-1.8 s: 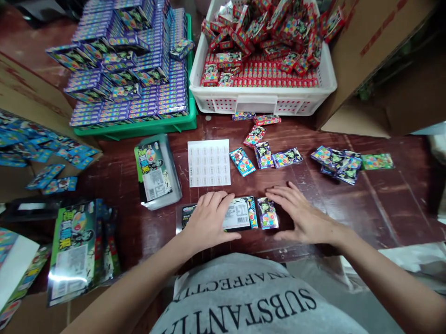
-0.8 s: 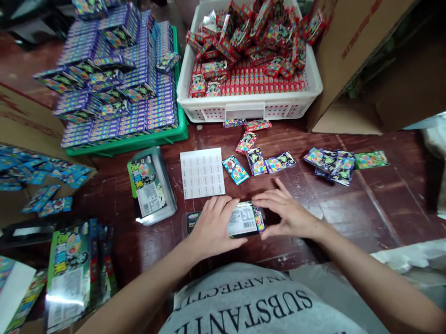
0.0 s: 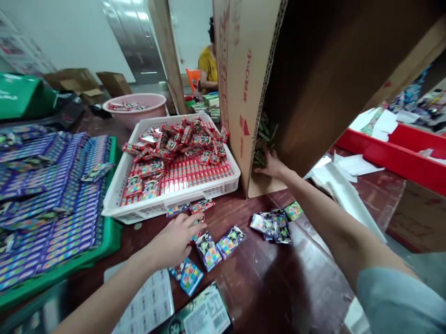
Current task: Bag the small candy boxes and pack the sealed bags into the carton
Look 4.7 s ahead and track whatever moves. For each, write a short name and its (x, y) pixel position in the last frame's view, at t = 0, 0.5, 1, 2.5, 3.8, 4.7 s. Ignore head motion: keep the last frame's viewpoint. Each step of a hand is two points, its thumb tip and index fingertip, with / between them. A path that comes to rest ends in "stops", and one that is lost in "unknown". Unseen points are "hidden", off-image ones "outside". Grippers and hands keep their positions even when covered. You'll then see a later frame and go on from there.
green and black printed candy bag: (192, 320) (192, 320) (192, 320) outside outside outside
small red candy box: (196, 229) (191, 240) (264, 304) (251, 291) hidden hidden
small green candy box: hidden (281, 177) (289, 294) (272, 301) (225, 316) hidden
left hand: (182, 242)/(205, 227) (195, 248)/(204, 220) (267, 330)/(266, 272) outside/(208, 314) outside/(197, 316) outside
right hand: (254, 170)/(263, 146) (272, 181)/(276, 172) (302, 314)/(295, 262) (267, 322)/(259, 283) outside/(219, 301) outside/(192, 333)

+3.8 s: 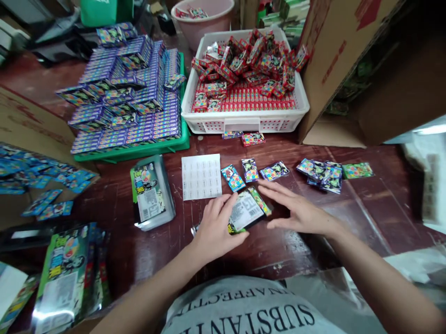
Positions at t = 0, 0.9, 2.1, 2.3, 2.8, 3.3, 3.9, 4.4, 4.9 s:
green and black printed candy bag: (236, 215) (224, 238) (229, 241) (225, 237) (223, 228) (223, 228) (223, 228) (223, 228) (231, 234)
white sticker sheet: (201, 176) (201, 176) (201, 176) (201, 176) (199, 176) (204, 180) (201, 179) (192, 165) (195, 168)
left hand: (244, 232)/(240, 195) (210, 206)/(212, 206) (220, 214)/(222, 208) (217, 210)/(220, 207) (184, 163)/(184, 156) (178, 158)/(180, 161) (175, 159)/(179, 167) (201, 178)/(195, 164) (223, 204)/(228, 202)
right hand: (270, 229)/(260, 190) (234, 206)/(234, 202) (241, 214)/(239, 213) (217, 185)/(213, 168) (204, 152)/(205, 146) (207, 154)/(214, 158) (207, 144)/(205, 140) (224, 170)/(223, 154) (231, 203)/(226, 177)

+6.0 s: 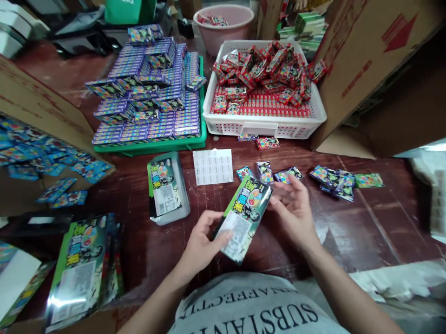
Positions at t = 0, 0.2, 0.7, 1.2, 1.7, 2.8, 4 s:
green and black printed candy bag: (243, 219) (248, 218) (247, 237) (248, 238) (252, 240) (253, 243) (80, 266)
left hand: (231, 232)/(225, 218) (240, 235)/(233, 211) (244, 232)/(234, 204) (238, 208)/(239, 202) (246, 205)/(246, 208) (248, 214)/(249, 213) (83, 271)/(32, 254)
right hand: (274, 201)/(288, 178) (269, 202)/(288, 175) (261, 211)/(272, 183) (263, 209)/(278, 179) (263, 205)/(274, 171) (259, 213)/(256, 204) (166, 232)/(153, 213)

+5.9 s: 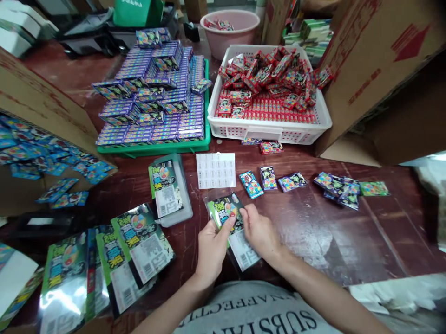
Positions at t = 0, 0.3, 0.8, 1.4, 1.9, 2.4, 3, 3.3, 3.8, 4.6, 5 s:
green and black printed candy bag: (233, 232) (233, 232) (233, 232) (240, 236) (243, 224) (245, 227) (247, 225) (251, 225) (261, 219) stops
small blue candy box: (251, 185) (251, 185) (255, 189) (271, 208) (287, 222) (274, 230) hidden hidden hidden hidden hidden
small purple candy box: (268, 178) (268, 178) (271, 193) (288, 210) (305, 233) (288, 233) (292, 212) (284, 230) hidden hidden hidden
small red candy box: (271, 148) (271, 148) (271, 148) (271, 148) (271, 148) (271, 148) (271, 148) (271, 148) (271, 148) (278, 171) (322, 219)
small green candy box: (374, 188) (374, 188) (374, 188) (374, 188) (374, 188) (374, 188) (374, 188) (374, 188) (374, 188) (364, 194) (352, 234)
left hand: (234, 217)/(233, 215) (208, 258)/(200, 229) (257, 199)/(256, 167) (249, 239)/(271, 195) (253, 239)/(260, 209) (251, 244)/(260, 213) (254, 241)/(261, 209) (257, 241)/(264, 210) (271, 236)/(271, 204) (282, 164)/(278, 149) (322, 224)/(327, 204)
right hand: (241, 213)/(240, 217) (265, 200)/(266, 169) (269, 207)/(263, 170) (279, 223)/(282, 184) (293, 240)/(304, 209) (297, 254)/(289, 216) (296, 230)/(297, 204) (290, 244)/(287, 219) (300, 233)/(298, 209) (371, 203)/(372, 184) (392, 239)/(389, 223)

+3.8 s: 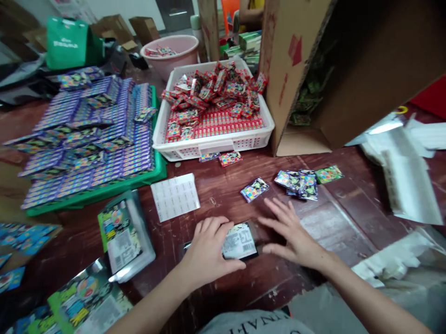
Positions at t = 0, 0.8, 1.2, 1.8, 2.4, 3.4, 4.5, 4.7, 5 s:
green and black printed candy bag: (223, 245) (220, 247) (220, 247) (220, 247) (220, 247) (220, 253) (212, 252) (206, 255) (206, 246)
small red candy box: (230, 158) (239, 185) (284, 225) (293, 226) (285, 230) (285, 228) hidden hidden hidden
small green candy box: (329, 173) (321, 185) (319, 229) (329, 218) (307, 237) (302, 236) (258, 220) (251, 235) (236, 220)
left hand: (239, 260)/(234, 223) (236, 179)/(231, 164) (281, 234)/(282, 210) (302, 242)/(300, 208) (287, 245)/(290, 209) (247, 265)/(246, 217) (231, 267)/(229, 228) (228, 266)/(225, 228) (227, 256)/(212, 218)
right hand: (266, 248)/(260, 221) (327, 194)/(324, 175) (349, 227)/(347, 208) (330, 236)/(337, 224) (329, 275)/(314, 251) (287, 246)/(290, 214) (261, 241)/(256, 209) (255, 260)/(245, 226) (246, 253)/(237, 217)

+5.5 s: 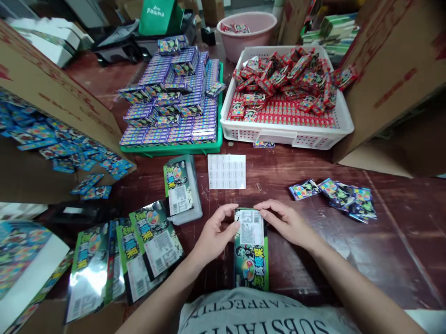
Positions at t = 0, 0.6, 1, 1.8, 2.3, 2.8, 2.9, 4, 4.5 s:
green and black printed candy bag: (251, 249) (242, 242) (248, 243) (239, 239) (238, 232) (248, 235) (249, 236) (268, 229) (260, 256)
left hand: (240, 224)/(238, 208) (237, 212)/(240, 206) (242, 211)/(243, 213) (240, 214)/(240, 213) (241, 209)/(240, 209) (248, 215)/(247, 212) (248, 215)/(247, 212) (241, 233)/(235, 225) (250, 230)/(251, 219)
right hand: (264, 215)/(256, 210) (261, 217)/(256, 206) (256, 211)/(258, 213) (222, 158)/(222, 156) (235, 184)/(232, 181) (251, 207)/(240, 193) (251, 209)/(241, 192) (293, 208)/(316, 190) (276, 228)/(285, 206)

